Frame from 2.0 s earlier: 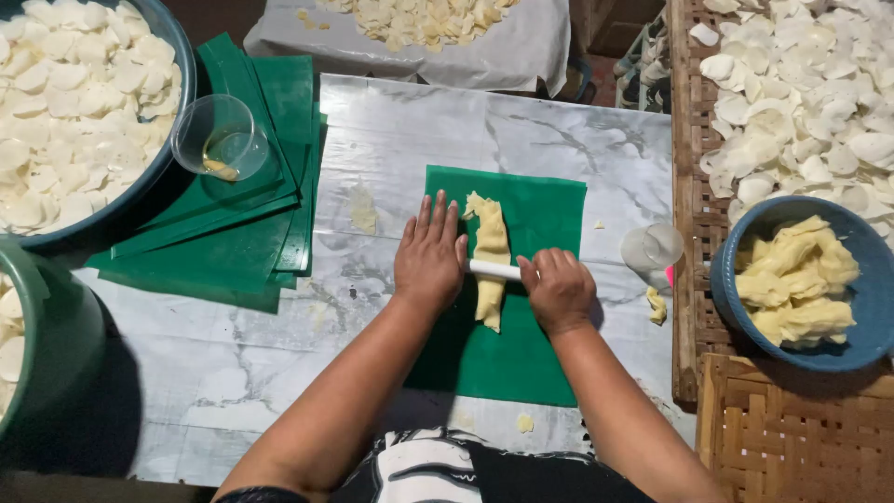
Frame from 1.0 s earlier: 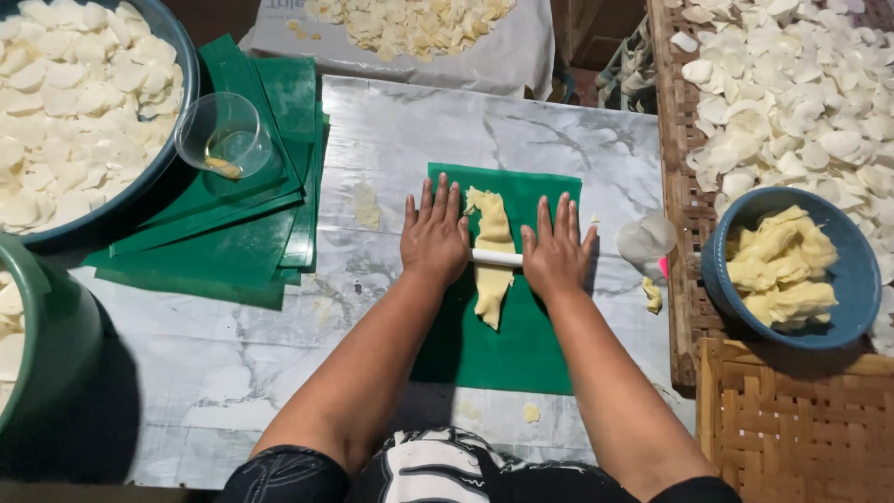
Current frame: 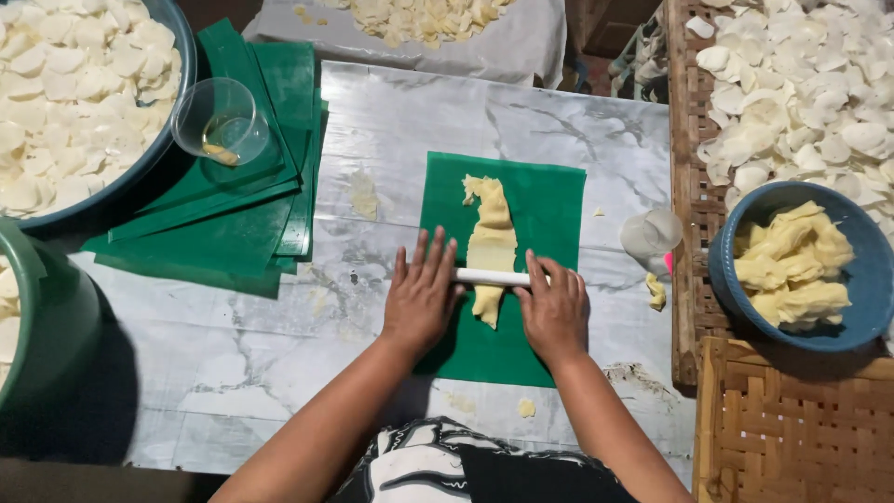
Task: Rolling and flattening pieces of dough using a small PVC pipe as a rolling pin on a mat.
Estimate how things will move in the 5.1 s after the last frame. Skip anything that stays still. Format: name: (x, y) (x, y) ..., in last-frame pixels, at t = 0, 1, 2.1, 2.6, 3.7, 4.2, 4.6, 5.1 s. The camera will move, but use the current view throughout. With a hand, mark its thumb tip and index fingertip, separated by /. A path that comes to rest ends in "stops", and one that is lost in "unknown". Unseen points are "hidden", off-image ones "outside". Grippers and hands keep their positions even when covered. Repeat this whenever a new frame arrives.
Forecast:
white PVC pipe: (492, 278) (565, 229) (493, 261) (491, 274) (491, 256) (487, 273) (488, 278) (489, 286)
strip of yellow dough: (490, 250) (497, 229) (490, 236) stops
left hand: (463, 289)/(454, 243) (498, 240)/(498, 208) (457, 234)/(447, 196) (453, 244)/(445, 204) (456, 217)/(444, 183) (448, 228)/(438, 189) (452, 238)/(441, 202) (450, 264)/(439, 225)
right hand: (514, 290)/(528, 252) (588, 279)/(598, 266) (523, 253)/(545, 223) (523, 254)/(547, 225) (515, 245)/(537, 256) (525, 248)/(536, 216) (519, 254)/(538, 221) (514, 302)/(519, 284)

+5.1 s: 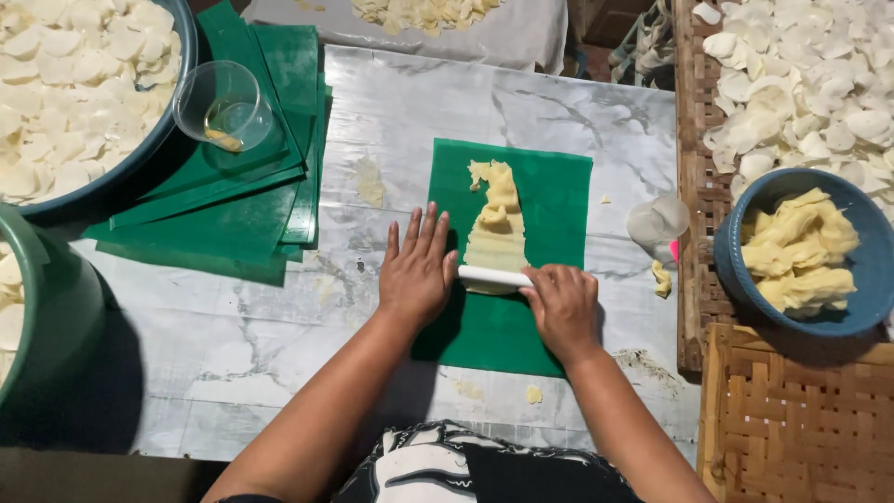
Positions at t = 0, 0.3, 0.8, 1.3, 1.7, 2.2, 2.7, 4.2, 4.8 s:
white PVC pipe: (496, 277) (501, 217) (499, 222) (497, 226) (498, 236) (496, 238) (494, 234) (498, 224) (495, 250)
left hand: (457, 255)/(446, 216) (459, 195)/(453, 158) (466, 201)/(452, 161) (462, 226)/(452, 188) (465, 224)/(456, 193) (458, 236)/(449, 201) (459, 203)/(444, 168) (469, 190)/(453, 150) (460, 216)/(449, 175)
right hand: (520, 293)/(525, 275) (520, 235)/(542, 192) (526, 211)/(549, 187) (525, 235)/(550, 200) (529, 262)/(525, 237) (530, 261)/(529, 234) (520, 209)/(543, 176) (523, 204)/(549, 180) (522, 218)/(543, 189)

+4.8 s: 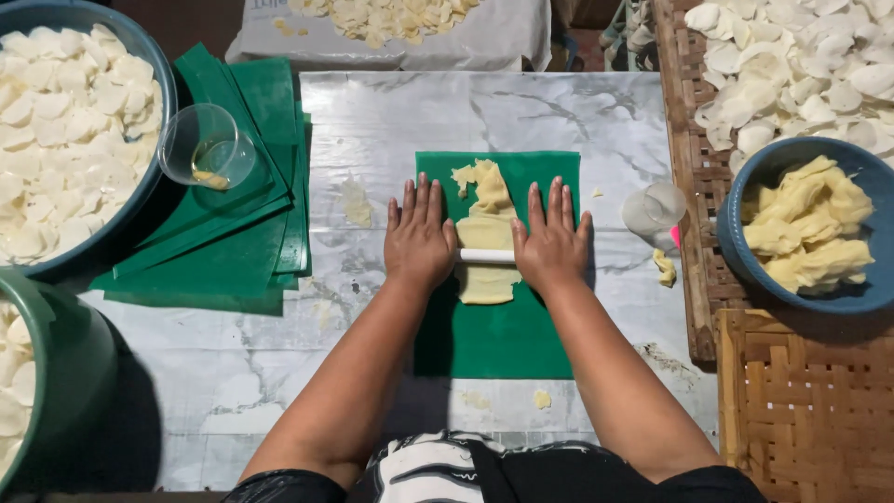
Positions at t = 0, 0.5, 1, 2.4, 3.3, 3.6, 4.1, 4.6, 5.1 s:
white PVC pipe: (487, 256) (489, 275) (491, 325) (487, 258) (487, 331) (495, 326) (495, 326) (495, 326) (484, 333)
strip of yellow dough: (487, 235) (487, 235) (487, 235) (487, 235) (487, 235) (487, 235) (505, 246) (503, 256) (492, 256)
small lump of yellow dough: hidden hidden hidden hidden hidden hidden hidden (545, 133) (501, 282)
left hand: (451, 224)/(436, 184) (451, 232)/(436, 194) (438, 335)/(442, 296) (442, 244)/(434, 204) (435, 341)/(438, 308) (487, 288)/(482, 250) (500, 236)/(505, 202) (498, 223)/(504, 199) (440, 343)/(441, 324)
right hand: (513, 219)/(534, 188) (518, 242)/(539, 212) (529, 345)/(538, 309) (519, 259)/(535, 223) (531, 346)/(527, 314) (520, 195)/(519, 184) (491, 180)/(496, 164) (548, 149)/(554, 140) (515, 351)/(515, 325)

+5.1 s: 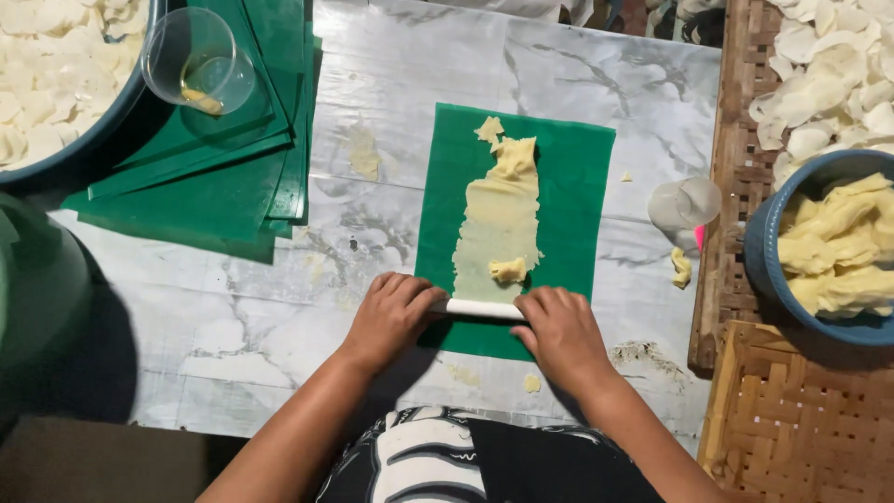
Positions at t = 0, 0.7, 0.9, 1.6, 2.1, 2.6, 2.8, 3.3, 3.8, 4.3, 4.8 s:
white PVC pipe: (483, 309) (512, 264) (509, 269) (501, 278) (503, 297) (506, 269) (507, 255) (509, 246) (507, 247) (505, 254) (506, 205)
left hand: (437, 314)/(440, 295) (487, 223)/(475, 180) (478, 227)/(470, 183) (468, 250)/(462, 203) (467, 257)/(453, 212) (470, 205)/(455, 161) (473, 176)/(455, 135) (476, 196)/(467, 151) (468, 230)/(456, 187) (463, 244)/(453, 200) (468, 143)/(455, 102)
right hand: (513, 331)/(517, 305) (542, 246)/(560, 213) (538, 248)/(561, 210) (529, 271)/(561, 233) (534, 276)/(562, 241) (538, 234)/(565, 191) (552, 204)/(577, 167) (540, 217)/(565, 175) (541, 244)/(564, 208) (526, 271)/(558, 228) (540, 159)/(566, 121)

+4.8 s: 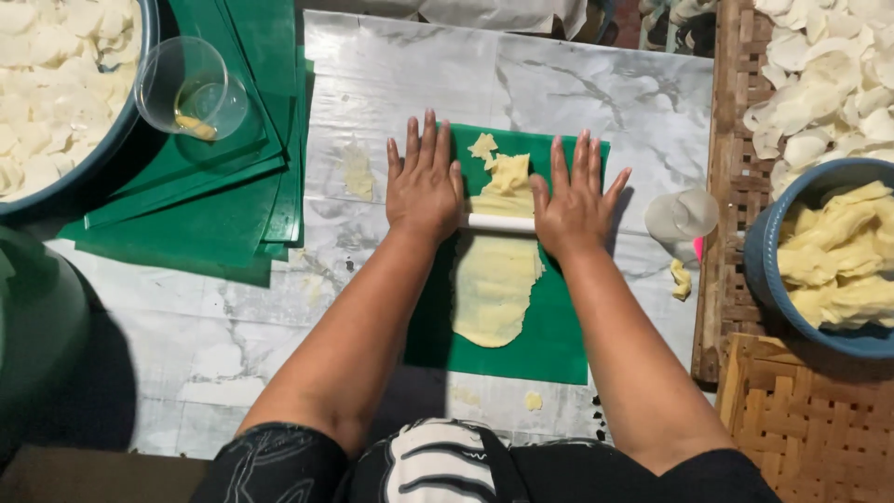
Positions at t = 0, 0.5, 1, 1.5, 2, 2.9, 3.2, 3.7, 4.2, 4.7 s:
white PVC pipe: (500, 224) (509, 226) (500, 258) (502, 217) (500, 219) (496, 225) (493, 254) (495, 285) (501, 244) (503, 279)
left hand: (460, 164)/(446, 124) (479, 252)/(482, 220) (477, 258)/(475, 243) (468, 191)/(453, 153) (466, 192)/(450, 150) (454, 171)/(442, 124) (445, 241)/(439, 194) (448, 263)/(439, 216) (459, 186)/(444, 141) (459, 204)/(435, 154)
right hand: (532, 178)/(557, 139) (504, 174)/(526, 152) (536, 237)/(538, 223) (536, 193)/(554, 157) (533, 203)/(555, 165) (537, 191)/(565, 155) (526, 252)/(555, 217) (530, 283)/(557, 246) (541, 202)/(574, 167) (559, 223)/(595, 192)

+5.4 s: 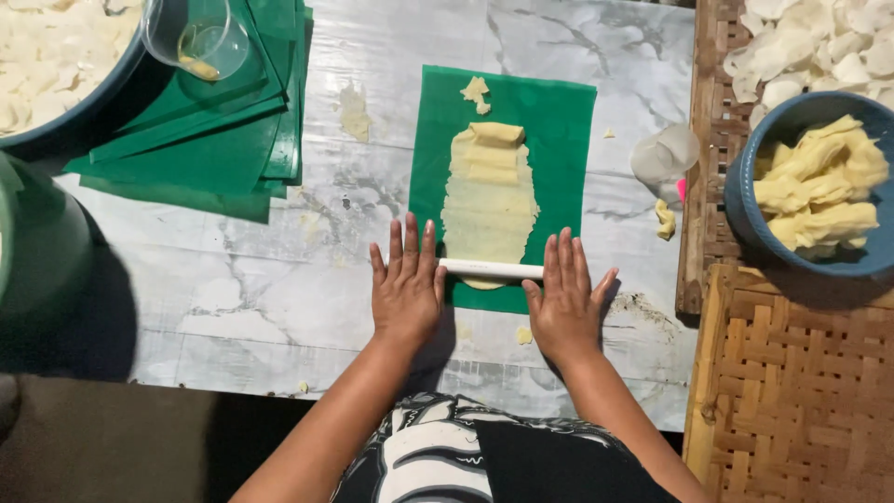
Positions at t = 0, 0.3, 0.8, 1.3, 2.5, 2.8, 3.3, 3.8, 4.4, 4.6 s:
white PVC pipe: (490, 270) (490, 223) (487, 177) (490, 156) (491, 152) (497, 118) (496, 135) (496, 101) (495, 114) (492, 107)
left hand: (444, 268)/(431, 224) (451, 182)/(445, 137) (446, 167)/(431, 127) (455, 116)/(440, 72) (454, 110)/(444, 65) (452, 39)/(434, 1) (454, 105)/(445, 67) (448, 86)/(437, 45) (448, 89)/(441, 47) (449, 59)/(436, 17)
right hand: (524, 282)/(550, 240) (526, 198)/(547, 160) (510, 195)/(542, 156) (517, 132)/(549, 91) (518, 137)/(547, 97) (530, 52)/(560, 15) (526, 152)/(526, 129) (514, 111)/(546, 66) (521, 120)/(535, 80) (522, 76)/(547, 48)

